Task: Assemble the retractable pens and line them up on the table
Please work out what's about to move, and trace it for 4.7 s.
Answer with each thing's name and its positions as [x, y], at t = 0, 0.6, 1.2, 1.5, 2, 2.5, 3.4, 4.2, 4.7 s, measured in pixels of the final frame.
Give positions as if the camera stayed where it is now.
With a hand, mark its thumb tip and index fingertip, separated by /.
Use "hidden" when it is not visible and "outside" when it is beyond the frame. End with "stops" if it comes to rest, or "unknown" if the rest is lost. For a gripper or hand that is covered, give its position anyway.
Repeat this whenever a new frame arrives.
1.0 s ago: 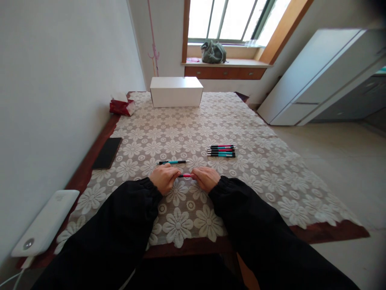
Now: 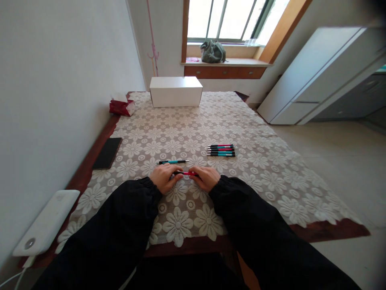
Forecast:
red pen barrel: [189, 173] [190, 175] [191, 174] [190, 176] [193, 173] [195, 169] stops
left hand: [182, 176]/[182, 174] [182, 175]/[179, 179] [182, 177]/[182, 177] [184, 180]/[182, 176] [180, 174]/[182, 173] [173, 174]/[174, 173] [176, 172]/[179, 171] [174, 174]/[176, 173] [177, 172]/[179, 172]
right hand: [190, 177]/[188, 174] [189, 178]/[190, 175] [189, 177]/[188, 176] [188, 179]/[186, 175] [191, 174]/[189, 174] [199, 170]/[193, 170] [201, 166]/[195, 165] [200, 167]/[195, 166] [191, 174]/[190, 173]

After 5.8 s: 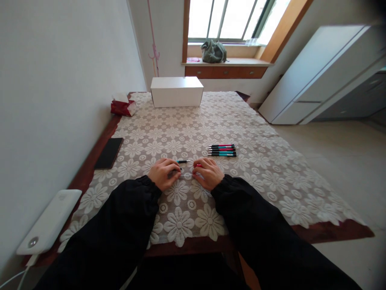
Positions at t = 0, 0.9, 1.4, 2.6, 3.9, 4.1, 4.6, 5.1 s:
left hand: [180, 174]/[180, 173] [176, 179]/[177, 177] [173, 170]/[176, 169] [178, 172]/[180, 173] [174, 172]/[179, 170] stops
right hand: [193, 174]/[193, 175] [197, 173]/[196, 173] [197, 169]/[194, 170] [201, 165]/[200, 164] [204, 164]/[201, 165] [203, 165]/[201, 166] [198, 170]/[196, 170] [198, 173]/[199, 174]

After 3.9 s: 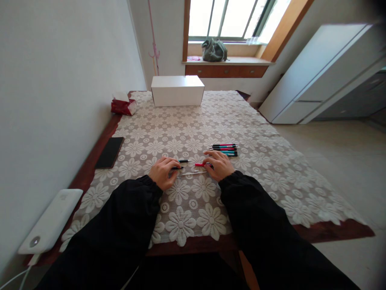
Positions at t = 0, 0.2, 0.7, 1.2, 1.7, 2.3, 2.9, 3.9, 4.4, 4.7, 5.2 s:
right hand: [205, 164]/[203, 165] [204, 165]/[202, 166] [200, 170]/[198, 170] [200, 173]/[201, 174] [199, 172]/[198, 173] [198, 170]/[196, 171] [199, 169]/[197, 170] [199, 173]/[198, 174] [200, 171]/[197, 171] stops

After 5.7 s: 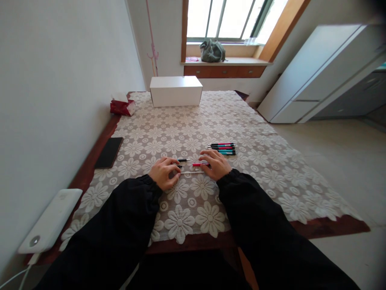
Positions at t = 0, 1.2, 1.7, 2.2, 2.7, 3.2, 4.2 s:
thin white pen refill: [191, 172] [191, 172] [191, 172] [191, 172] [190, 174] [191, 167] [189, 165]
left hand: [179, 175]/[180, 174] [179, 175]/[180, 175] [179, 175]/[180, 175] [175, 174]/[179, 174] [174, 179]/[178, 176] [174, 178]/[177, 177] [175, 167]/[175, 168]
right hand: [201, 164]/[198, 162] [199, 166]/[196, 165] [202, 168]/[202, 170] [201, 172]/[202, 172] [200, 173]/[201, 173] [204, 164]/[204, 167] [203, 163]/[202, 166]

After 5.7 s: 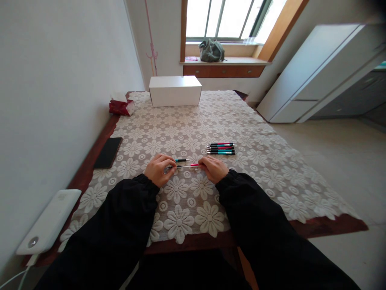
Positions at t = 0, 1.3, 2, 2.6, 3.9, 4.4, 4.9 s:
black pen grip section: [179, 167] [179, 167] [176, 167] [172, 162] [179, 170] [180, 172] [177, 170]
left hand: [175, 168]/[176, 169] [178, 168]/[177, 168] [174, 168]/[176, 167] [170, 164]/[172, 162] [179, 173]/[183, 170] [180, 175]/[185, 173] [177, 171]/[181, 170]
right hand: [200, 165]/[200, 168] [197, 168]/[195, 170] [198, 166]/[197, 168] [201, 165]/[200, 167] [194, 172]/[190, 172] [196, 171]/[190, 169] [199, 166]/[195, 165]

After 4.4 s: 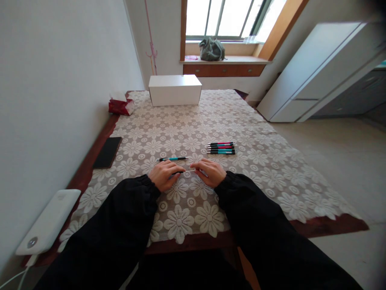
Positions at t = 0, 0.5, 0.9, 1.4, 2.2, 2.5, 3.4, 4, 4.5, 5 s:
red pen barrel: [193, 166] [196, 165] [204, 167] [201, 168] [200, 170] [204, 171] [199, 171] [192, 172] [191, 172] [186, 169]
right hand: [196, 171]/[190, 169] [199, 165]/[195, 165] [206, 165]/[205, 167] [203, 167]/[202, 169] [203, 171]/[201, 172] [206, 172]/[205, 172] [199, 172]/[197, 173] [195, 175]/[192, 174] [193, 173]/[191, 174] [190, 170]/[187, 170]

